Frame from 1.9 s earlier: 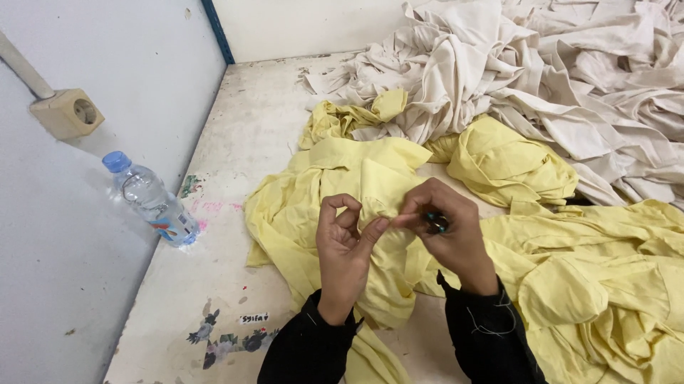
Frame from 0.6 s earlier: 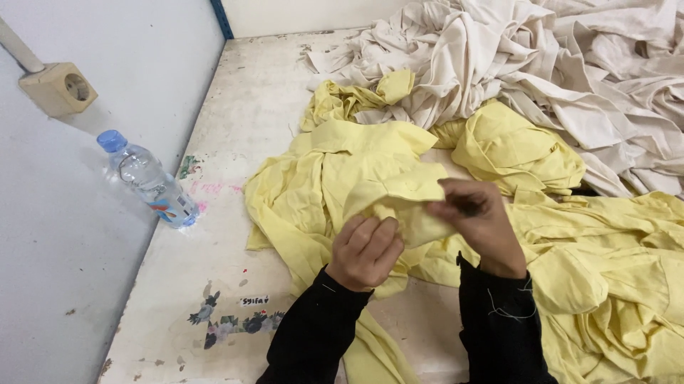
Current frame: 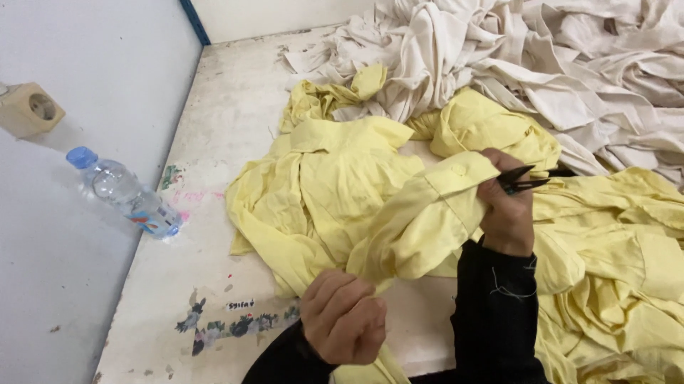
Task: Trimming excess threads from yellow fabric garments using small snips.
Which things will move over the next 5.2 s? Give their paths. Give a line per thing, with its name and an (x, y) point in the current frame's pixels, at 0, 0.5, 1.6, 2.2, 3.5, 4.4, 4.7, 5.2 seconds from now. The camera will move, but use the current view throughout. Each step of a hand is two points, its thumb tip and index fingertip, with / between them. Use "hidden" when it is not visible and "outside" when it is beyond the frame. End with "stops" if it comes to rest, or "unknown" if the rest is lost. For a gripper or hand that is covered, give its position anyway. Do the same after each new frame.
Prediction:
small black and teal thread snips: (517, 181) (469, 176) (408, 203) (401, 237) (369, 226) (393, 212) (409, 226) (380, 224)
yellow long-sleeved shirt: (337, 197) (319, 210) (293, 198) (300, 193) (301, 194) (293, 197) (295, 198) (300, 194)
left hand: (378, 310)/(377, 308) (313, 272)/(317, 297) (356, 226)/(342, 204) (355, 226)/(357, 212) (340, 224)/(353, 232) (323, 208)/(317, 216) (314, 204)/(305, 210) (343, 211)/(337, 218)
right hand: (478, 171)/(474, 176) (430, 163)/(426, 154) (361, 201)/(369, 196) (352, 232)/(357, 205) (368, 229)/(364, 216) (352, 202)/(356, 165) (357, 201)/(372, 206) (351, 201)/(354, 208)

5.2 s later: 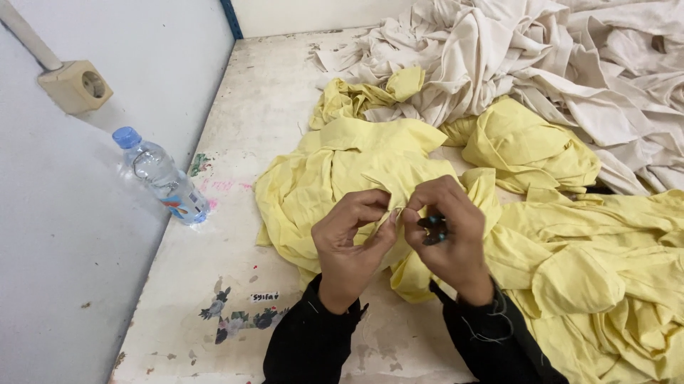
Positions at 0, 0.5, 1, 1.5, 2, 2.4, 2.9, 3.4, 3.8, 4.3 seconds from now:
small black and teal thread snips: (433, 227) (468, 187) (412, 263) (469, 190) (453, 215) (422, 220) (453, 229) (497, 216) (538, 210) (501, 253)
left hand: (398, 211)/(392, 217) (372, 200)/(362, 211) (364, 182)/(412, 191) (376, 197)/(358, 166) (394, 211)/(388, 170) (413, 225)/(423, 196) (421, 225)/(429, 195) (423, 224)/(385, 174) (409, 217)/(411, 204) (409, 220)/(407, 213)
right hand: (404, 201)/(406, 209) (433, 180)/(432, 156) (407, 252)/(388, 251) (423, 181)/(429, 183) (414, 200)/(434, 170) (409, 222)/(419, 201) (429, 234)/(437, 209) (443, 200)/(445, 193) (481, 176)/(494, 164) (458, 236)/(458, 249)

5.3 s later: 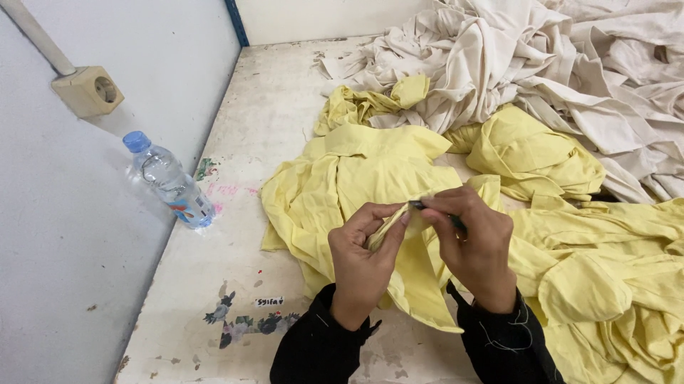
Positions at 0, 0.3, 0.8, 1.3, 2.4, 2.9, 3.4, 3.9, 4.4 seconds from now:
small black and teal thread snips: (438, 211) (471, 222) (549, 271) (446, 225) (502, 257) (445, 214) (450, 209) (450, 205) (528, 173)
left hand: (408, 214)/(412, 210) (411, 228)/(414, 234) (415, 241)/(414, 256) (401, 231)/(401, 244) (394, 206)/(398, 204) (394, 206)/(414, 209) (393, 206)/(398, 230) (394, 207)/(401, 227) (375, 210)/(358, 194)
right hand: (428, 207)/(428, 201) (424, 213)/(424, 205) (511, 286)/(488, 281) (425, 230)/(426, 212) (495, 274)/(468, 261) (428, 215)/(433, 197) (431, 202)/(430, 194) (440, 196)/(438, 190) (500, 156)/(486, 159)

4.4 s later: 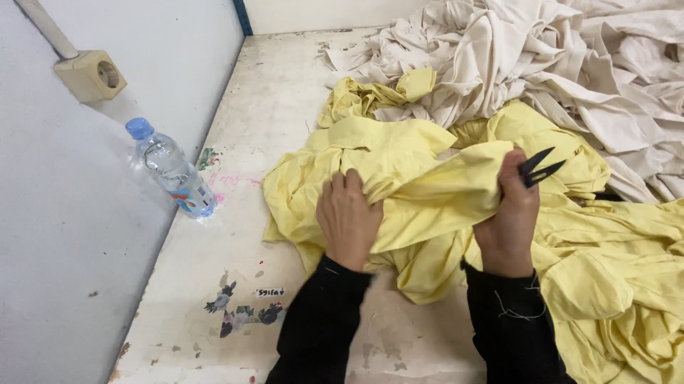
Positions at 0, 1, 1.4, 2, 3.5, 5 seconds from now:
small black and teal thread snips: (537, 170) (419, 276) (403, 277) (431, 266) (474, 235) (460, 238)
left hand: (379, 205)/(361, 188) (321, 208)/(327, 159) (327, 227)/(331, 175) (313, 219)/(313, 168) (413, 233)/(424, 232) (417, 226)/(412, 224)
right hand: (508, 152)/(494, 155) (398, 291)/(394, 291) (356, 268)/(358, 256) (406, 276)/(406, 264) (411, 226)/(419, 209) (417, 213)/(418, 209)

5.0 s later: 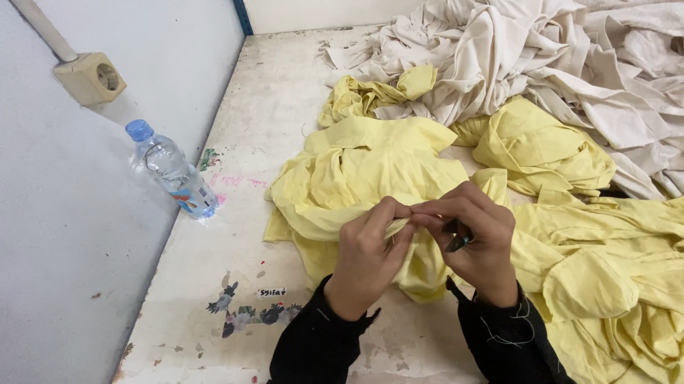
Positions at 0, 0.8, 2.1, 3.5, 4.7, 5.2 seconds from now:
small black and teal thread snips: (460, 237) (425, 219) (453, 231) (359, 274) (392, 281) (431, 269)
yellow long-sleeved shirt: (372, 187) (373, 190) (407, 201) (397, 200) (390, 209) (390, 208)
left hand: (417, 225)/(411, 222) (410, 219)/(401, 232) (379, 312)/(353, 226) (354, 280)/(336, 257) (293, 290)/(283, 269) (294, 273)/(306, 268)
right hand: (416, 212)/(417, 208) (423, 222)/(424, 212) (406, 241)/(403, 239) (373, 266)/(351, 262) (389, 284)/(366, 289) (388, 296)/(404, 290)

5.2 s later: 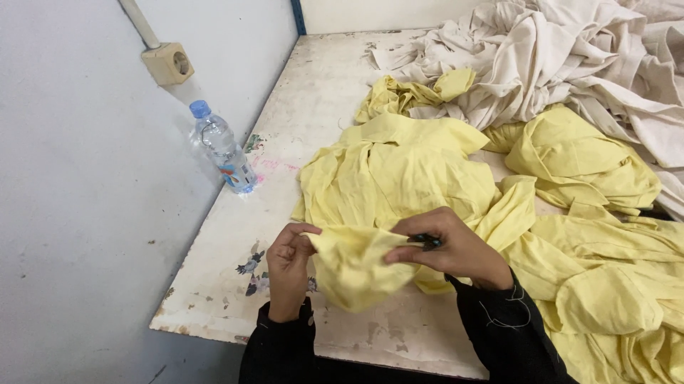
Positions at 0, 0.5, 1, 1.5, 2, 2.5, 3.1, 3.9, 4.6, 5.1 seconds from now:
small black and teal thread snips: (425, 241) (371, 291) (384, 259) (356, 292) hidden hidden (418, 254) (451, 221) (480, 166) (485, 184)
yellow long-sleeved shirt: (398, 187) (399, 187) (394, 190) (397, 190) (394, 204) (390, 204) (365, 234) (381, 244) (369, 203) (382, 206)
left hand: (310, 235)/(321, 233) (346, 254)/(330, 277) (351, 263)/(355, 257) (310, 293)/(320, 286) (301, 270)/(275, 249) (282, 283)/(276, 270) (341, 304)/(322, 264) (415, 221)/(405, 207) (378, 167)/(384, 164) (406, 177)/(407, 177)
right hand: (384, 259)/(400, 257) (378, 287)/(345, 293) (363, 252)/(353, 245) (358, 288)/(329, 278) (497, 194)/(521, 196) (517, 235)/(534, 218) (410, 260)/(411, 244) (428, 224)/(439, 202) (450, 153)/(448, 152) (440, 165)/(442, 160)

